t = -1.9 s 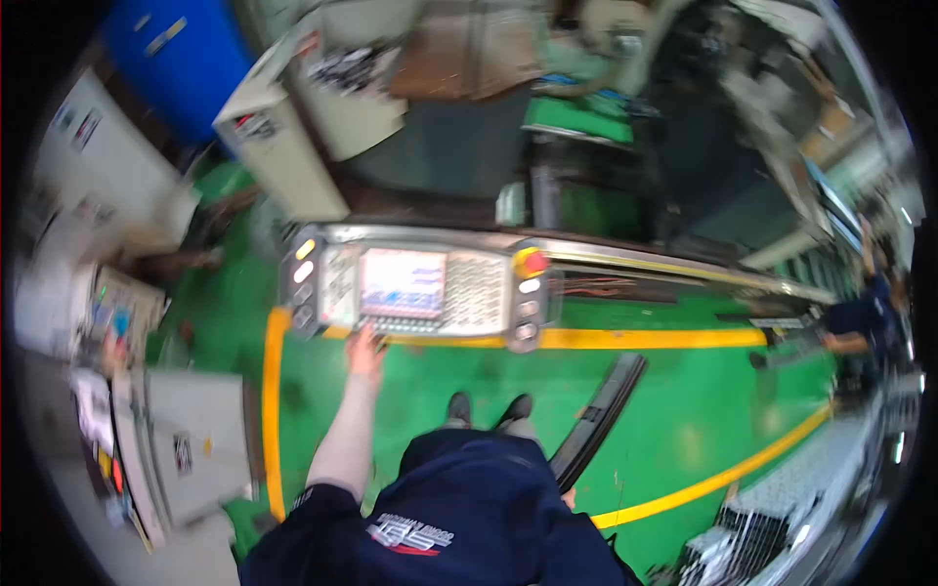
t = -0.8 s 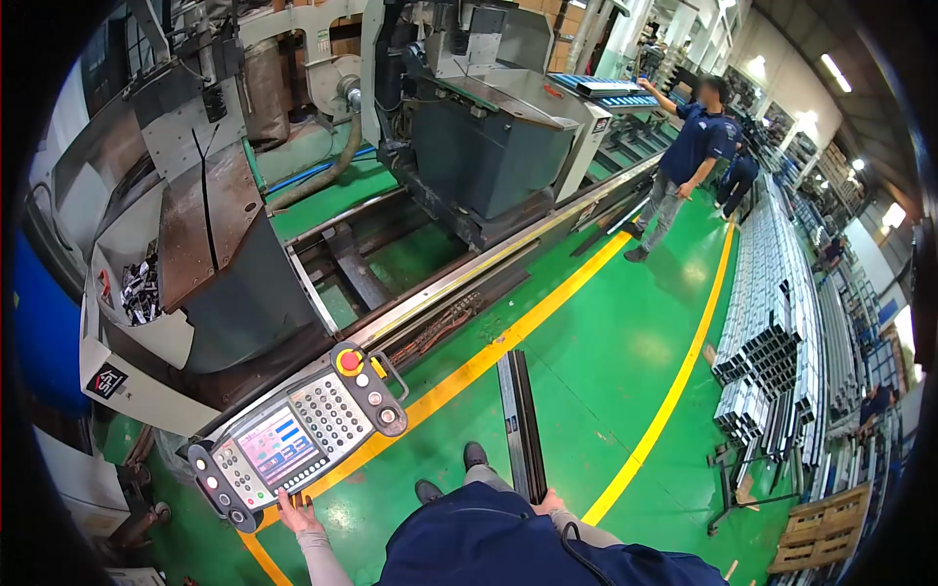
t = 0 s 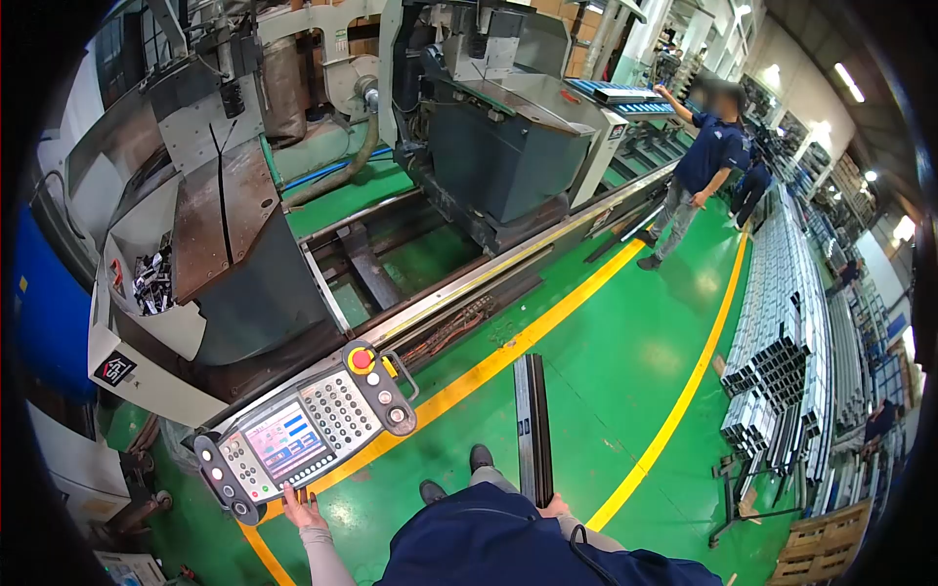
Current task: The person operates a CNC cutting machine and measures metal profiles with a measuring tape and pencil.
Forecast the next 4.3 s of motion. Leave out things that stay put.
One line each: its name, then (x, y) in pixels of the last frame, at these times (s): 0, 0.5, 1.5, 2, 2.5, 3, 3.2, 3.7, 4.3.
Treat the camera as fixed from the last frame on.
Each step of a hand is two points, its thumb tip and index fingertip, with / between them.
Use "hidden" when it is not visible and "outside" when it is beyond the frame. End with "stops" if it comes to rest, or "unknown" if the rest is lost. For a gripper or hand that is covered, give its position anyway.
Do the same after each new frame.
black metal profile with white printed film: (535, 450) (536, 450) (534, 449) (531, 449) (532, 449) (533, 446) (539, 457) (556, 414) (564, 340)
left hand: (286, 486)/(286, 485) (286, 485)/(287, 486) (287, 487)/(286, 486) (287, 486)/(287, 485) (288, 487)/(288, 487) (285, 488)/(290, 482) (312, 480)/(326, 480) (523, 460)/(514, 441) (593, 388)/(588, 381)
right hand: (529, 508)/(557, 494) (529, 508)/(556, 494) (531, 507)/(554, 493) (530, 509)/(557, 494) (532, 508)/(557, 492) (533, 507)/(555, 494) (540, 507)/(562, 495) (580, 478)/(594, 454) (626, 385)/(624, 356)

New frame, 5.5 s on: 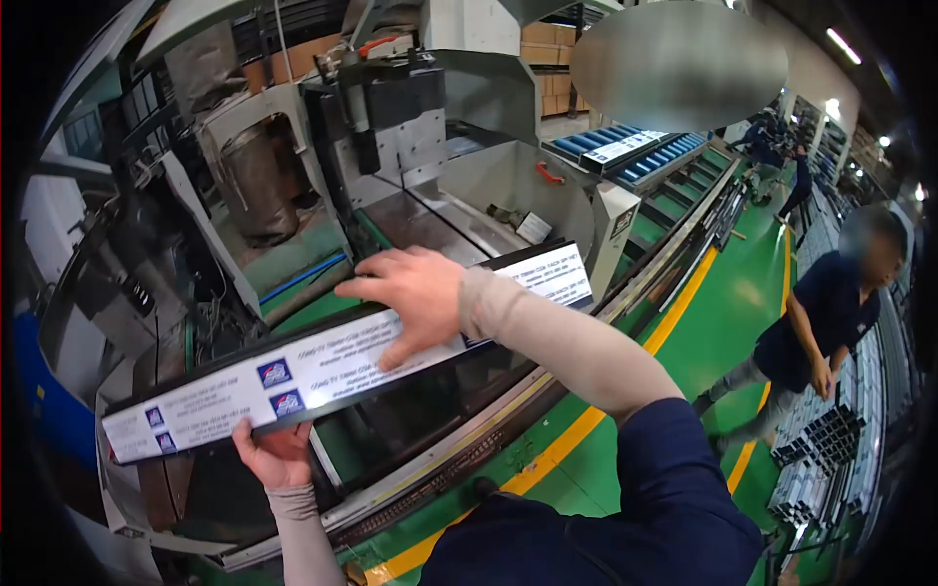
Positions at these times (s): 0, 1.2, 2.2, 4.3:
black metal profile with white printed film: (352, 356) (287, 247) (249, 262) (309, 250)
left hand: (243, 421)/(257, 384) (230, 286)/(242, 289) outside (303, 475)/(315, 470)
right hand: (395, 362)/(348, 287) (332, 253)/(321, 225) (265, 280)/(249, 250) (780, 421)/(792, 423)

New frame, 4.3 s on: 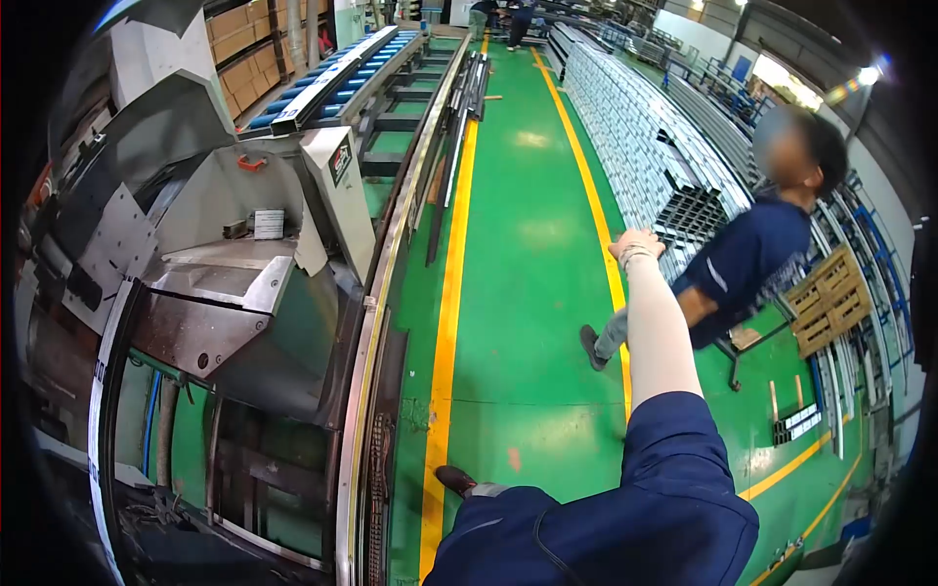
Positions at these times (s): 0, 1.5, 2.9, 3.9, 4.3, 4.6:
black metal profile with white printed film: (106, 425) (102, 487) (101, 488) (102, 498) (104, 502) (104, 505)

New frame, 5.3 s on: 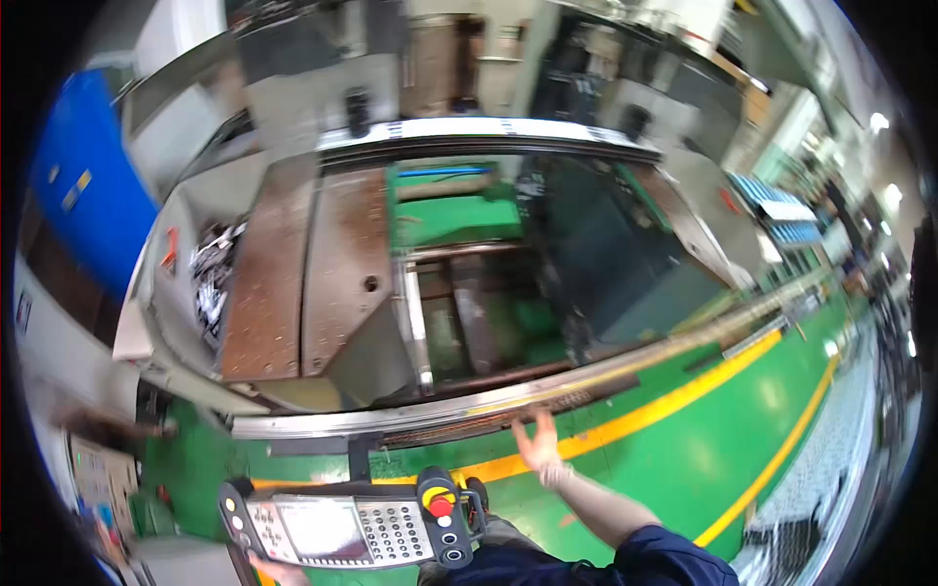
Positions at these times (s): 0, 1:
left hand: (248, 548)/(253, 527) (252, 558)/(255, 552)
right hand: (514, 427)/(530, 412) (452, 570)/(475, 553)

